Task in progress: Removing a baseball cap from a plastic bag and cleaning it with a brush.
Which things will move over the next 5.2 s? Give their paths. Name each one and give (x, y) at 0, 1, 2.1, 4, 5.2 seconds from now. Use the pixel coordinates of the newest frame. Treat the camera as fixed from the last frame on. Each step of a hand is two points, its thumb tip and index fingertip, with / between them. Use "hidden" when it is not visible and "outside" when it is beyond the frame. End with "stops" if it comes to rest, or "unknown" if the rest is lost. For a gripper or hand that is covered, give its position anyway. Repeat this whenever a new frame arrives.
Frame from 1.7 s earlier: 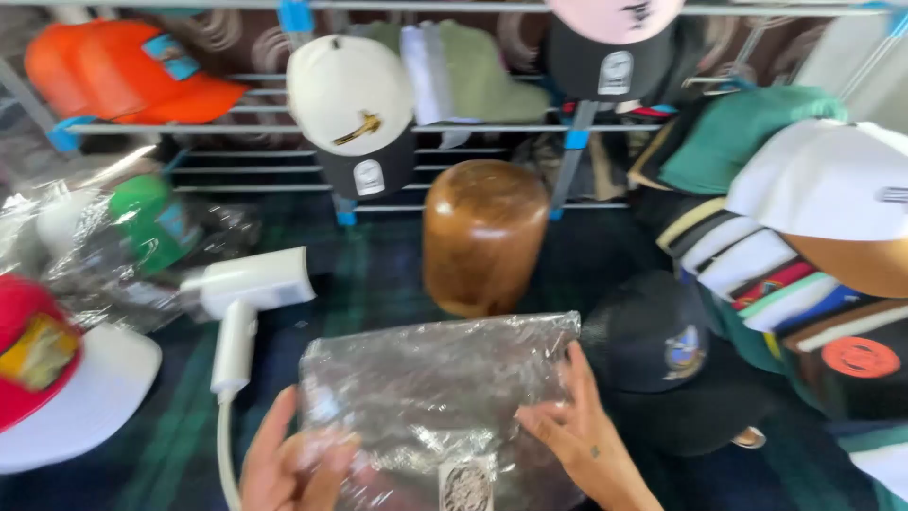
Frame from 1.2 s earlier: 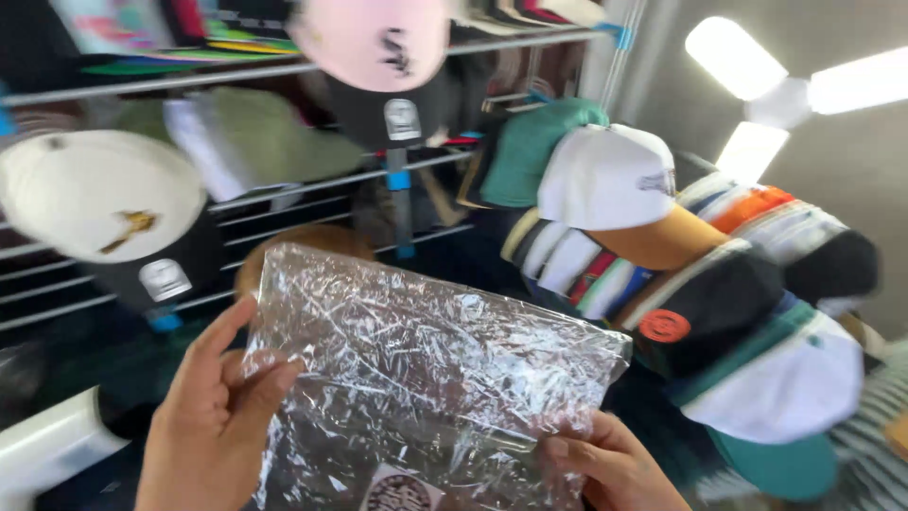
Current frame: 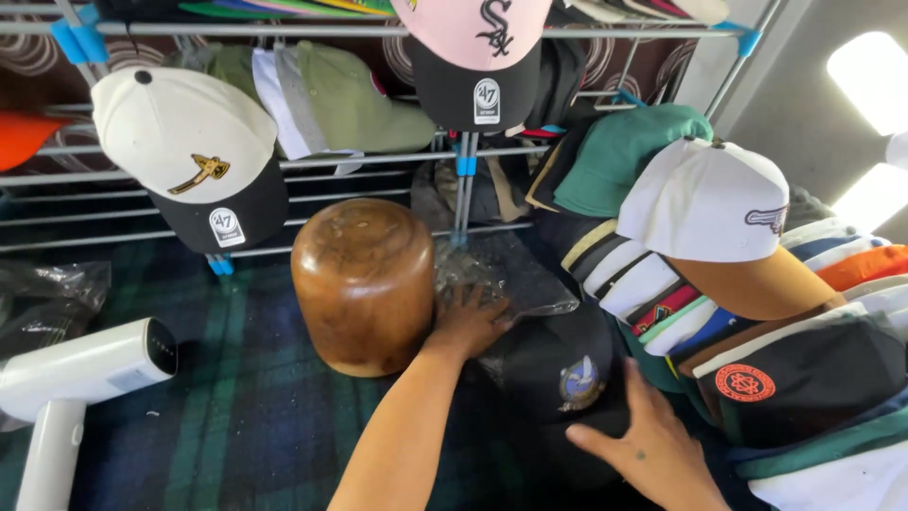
clear plastic bag: (499, 284) (495, 318) stops
black trucker cap with eagle patch: (556, 372) (445, 425) (381, 269) (360, 434) (346, 453)
left hand: (514, 318)/(510, 297) (298, 437)/(317, 400) (306, 212)/(308, 194) outside/(226, 493) (236, 372)/(275, 345)
right hand: (570, 425)/(634, 359) (525, 448)/(524, 433) (420, 209)/(411, 197) (423, 333)/(408, 346) (421, 343)/(412, 345)

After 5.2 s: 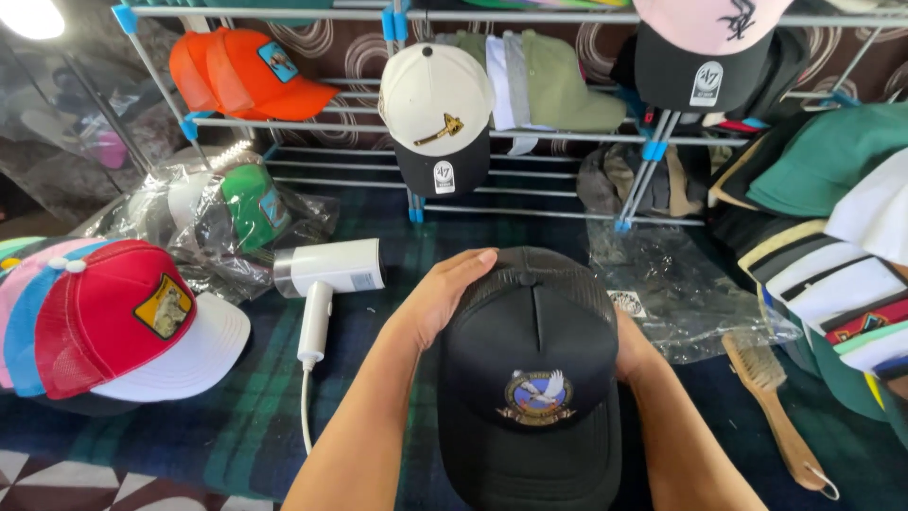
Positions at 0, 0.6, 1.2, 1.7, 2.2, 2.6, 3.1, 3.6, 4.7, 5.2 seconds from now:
black trucker cap with eagle patch: (532, 372) (530, 368) (537, 370) (528, 363) (524, 359) (523, 353) (523, 348) (527, 387) (534, 379) (536, 407)
wooden brush: (773, 405) (779, 402) (555, 289) (600, 253) (592, 291) (604, 277) (618, 262) (629, 275) (567, 279) (666, 278)
left hand: (507, 265)/(519, 259) (480, 440)/(437, 388) (554, 408)/(510, 345) (541, 414)/(498, 350) (541, 414)/(460, 348) (510, 436)/(428, 377) (453, 388)/(424, 346) (464, 434)/(431, 385) (479, 450)/(437, 399) (458, 453)/(435, 404)
right hand: (599, 302)/(585, 304) (785, 458)/(799, 451) (625, 354)/(596, 307) (639, 305)/(622, 273) (639, 343)/(622, 295) (620, 326)/(597, 317) (626, 308)/(608, 307) (640, 356)/(633, 315) (637, 337)/(630, 297) (676, 360)/(678, 326)

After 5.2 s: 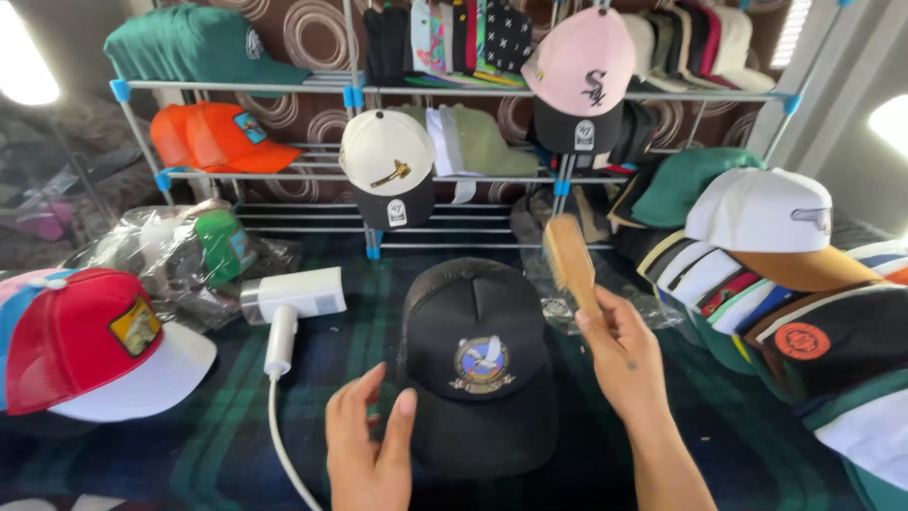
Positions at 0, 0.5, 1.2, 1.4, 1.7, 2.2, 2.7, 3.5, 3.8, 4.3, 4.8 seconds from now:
black trucker cap with eagle patch: (477, 362) (470, 360) (467, 358) (461, 359) (463, 356) (458, 362) (465, 365) (470, 356) (470, 352) (467, 358) (464, 360)
wooden brush: (575, 270) (509, 286) (431, 250) (452, 252) (384, 348) (381, 390) (411, 301) (496, 257) (477, 254) (449, 251) (459, 250)
left hand: (415, 404)/(394, 371) (486, 304)/(489, 261) (414, 277)/(422, 262) (432, 262)/(442, 261) (346, 365)/(370, 344) (371, 399)/(366, 380) (392, 337)/(393, 302) (462, 248)/(473, 250) (394, 318)/(385, 328) (409, 266)/(412, 280) (433, 260)/(436, 268)
right hand: (581, 318)/(583, 298) (475, 358)/(483, 331) (484, 359)/(483, 332) (484, 357)/(482, 330) (485, 351)/(482, 328) (450, 378)/(470, 308) stops

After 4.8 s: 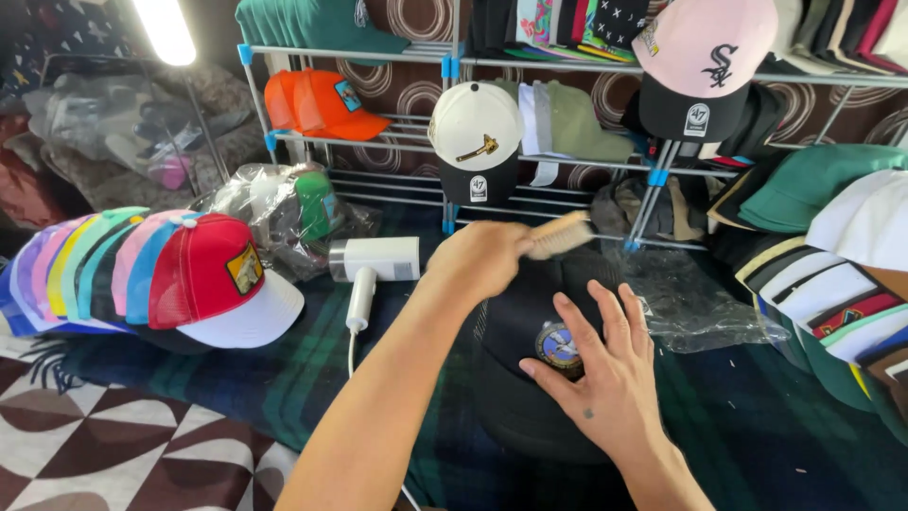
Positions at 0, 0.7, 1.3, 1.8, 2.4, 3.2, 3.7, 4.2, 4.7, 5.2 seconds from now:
black trucker cap with eagle patch: (545, 348) (546, 348) (541, 352) (581, 313) (551, 346) (551, 353) (556, 352) (570, 357) (558, 363) (553, 341)
wooden brush: (550, 237) (469, 327) (458, 328) (523, 297) (626, 299) (629, 269) (575, 300) (655, 291) (587, 334) (564, 429)
left hand: (522, 243)/(523, 253) (466, 366)/(452, 334) (435, 319)/(448, 318) (552, 354)/(535, 356) (574, 453)/(574, 396) (553, 431)/(574, 400) (549, 428)/(576, 401) (561, 346)/(547, 300) (529, 309)/(534, 271) (494, 398)/(490, 387)
right hand: (530, 367)/(558, 302) (532, 369)/(560, 304) (526, 366)/(554, 304) (548, 392)/(558, 329) (622, 292)/(619, 302) (659, 299)/(632, 289) (636, 337)/(630, 295) (667, 327)/(652, 315) (644, 386)/(640, 352) (626, 479)/(625, 453)

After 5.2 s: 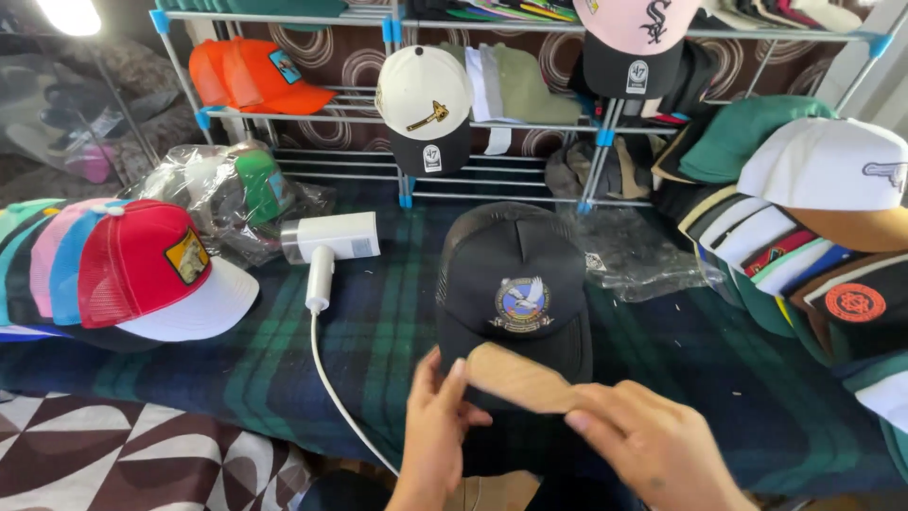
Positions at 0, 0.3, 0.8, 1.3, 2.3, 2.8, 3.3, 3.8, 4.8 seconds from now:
wooden brush: (528, 382) (648, 343) (507, 380) (459, 356) (551, 398) (580, 333) (507, 243) (469, 308) (629, 293)
left hand: (460, 360)/(456, 351) (461, 373)/(468, 370) (455, 393)/(482, 388) (471, 400)/(478, 413) (486, 395)/(494, 413) (490, 393)/(504, 395) (490, 394)/(495, 410) (490, 395)/(492, 413) (488, 395)/(498, 397)
right hand: (586, 420)/(584, 398) (675, 392)/(673, 380) (565, 403)/(556, 380) (503, 354)/(518, 334) (616, 408)/(599, 394) (631, 353)/(624, 329) (558, 275)/(569, 249) (521, 333)/(527, 296) (652, 332)/(660, 314)

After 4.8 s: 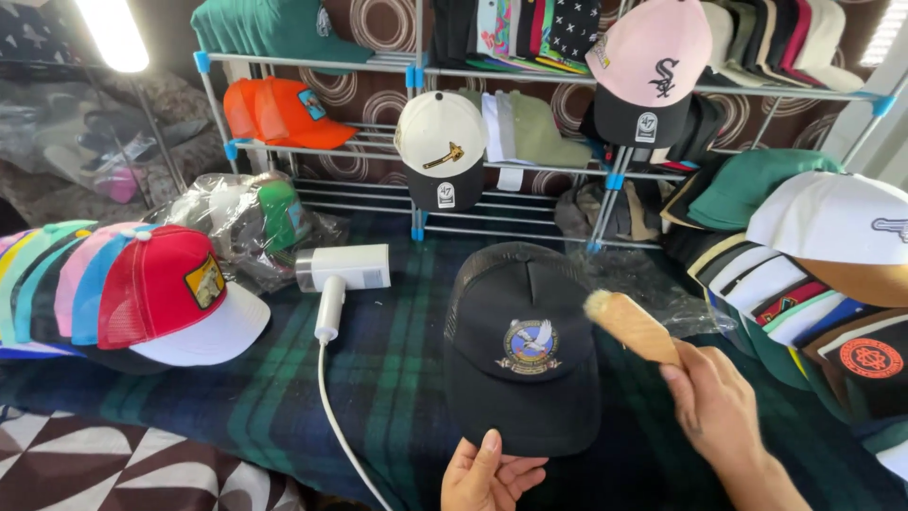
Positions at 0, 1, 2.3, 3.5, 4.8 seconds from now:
black trucker cap with eagle patch: (522, 345) (544, 354) (533, 348) (498, 316) (523, 319)
wooden brush: (638, 334) (562, 284) (606, 332) (577, 235) (490, 244)
left hand: (495, 433)/(504, 436) (518, 302)/(517, 276) (515, 301)/(517, 282) (584, 290)/(559, 243) (481, 245)/(463, 252)
right hand: (662, 375)/(670, 356) (603, 337)/(601, 318) (609, 322)/(599, 317) (574, 315)/(595, 290) (534, 351)/(535, 338)

